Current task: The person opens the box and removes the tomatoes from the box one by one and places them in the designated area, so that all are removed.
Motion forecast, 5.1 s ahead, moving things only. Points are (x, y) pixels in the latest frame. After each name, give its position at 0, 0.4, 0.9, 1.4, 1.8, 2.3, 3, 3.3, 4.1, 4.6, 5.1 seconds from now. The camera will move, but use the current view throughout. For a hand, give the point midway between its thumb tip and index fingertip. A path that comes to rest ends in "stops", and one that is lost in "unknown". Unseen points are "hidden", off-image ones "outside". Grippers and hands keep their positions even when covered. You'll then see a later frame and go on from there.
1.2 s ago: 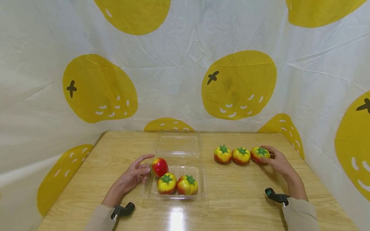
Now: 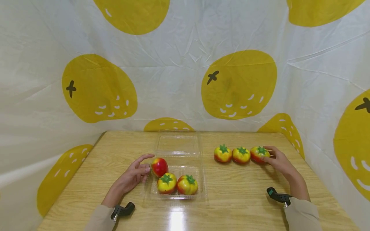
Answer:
right hand: (267, 153) (268, 153) (267, 153) (267, 154) (266, 154) (267, 153) (268, 151) (269, 150) (266, 141) (255, 140) (243, 140)

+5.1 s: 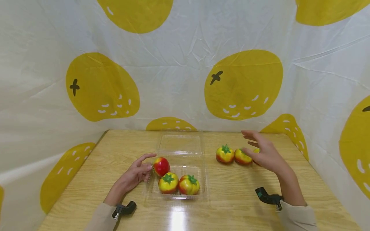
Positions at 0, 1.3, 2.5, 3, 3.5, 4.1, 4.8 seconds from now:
yellow and red tomato: (189, 185) (189, 185) (189, 185) (188, 184) (187, 184) (188, 181) (194, 174)
right hand: (246, 141) (207, 158) (190, 179) (190, 185) (190, 185) (191, 183) (196, 175)

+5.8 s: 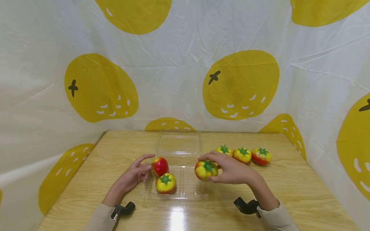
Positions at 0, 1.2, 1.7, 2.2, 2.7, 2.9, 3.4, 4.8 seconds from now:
yellow and red tomato: (206, 170) (221, 165) (225, 165) (228, 166) (229, 167) (229, 167) stops
right hand: (207, 170) (223, 166) (227, 165) (229, 166) (230, 166) stops

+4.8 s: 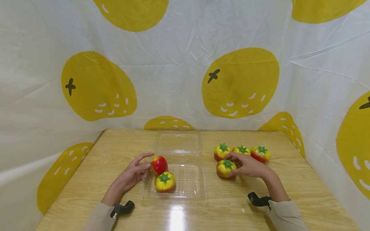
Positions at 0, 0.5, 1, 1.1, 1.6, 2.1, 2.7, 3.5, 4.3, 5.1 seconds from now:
right hand: (230, 168) (231, 167) (231, 167) (230, 167) (231, 167) (232, 167) (236, 163) (233, 158) (211, 153) (179, 152)

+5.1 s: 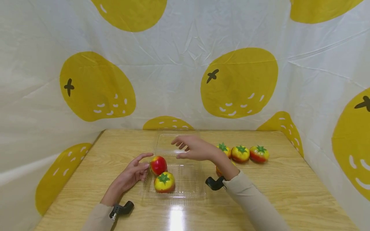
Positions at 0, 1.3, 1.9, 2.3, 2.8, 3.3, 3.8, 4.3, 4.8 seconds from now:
yellow and red tomato: (158, 166) (158, 166) (158, 167) (159, 165) (161, 161) (163, 160) (169, 158) (176, 156) (185, 154)
right hand: (177, 152) (157, 166) (158, 169) (158, 166) (159, 163) (161, 160) (170, 160) (178, 156) (188, 154)

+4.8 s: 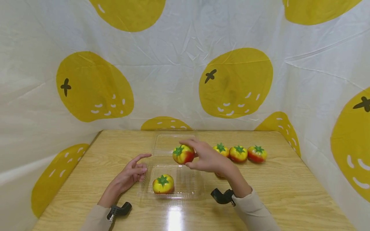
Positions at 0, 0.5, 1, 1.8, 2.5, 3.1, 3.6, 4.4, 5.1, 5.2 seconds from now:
yellow and red tomato: (183, 155) (196, 152) (205, 152) (224, 151) (238, 152) (245, 155) (249, 159) (247, 164) (245, 167) (245, 167)
right hand: (186, 154) (198, 152) (207, 153) (226, 152) (240, 153) (248, 156) (252, 159) (251, 166) stops

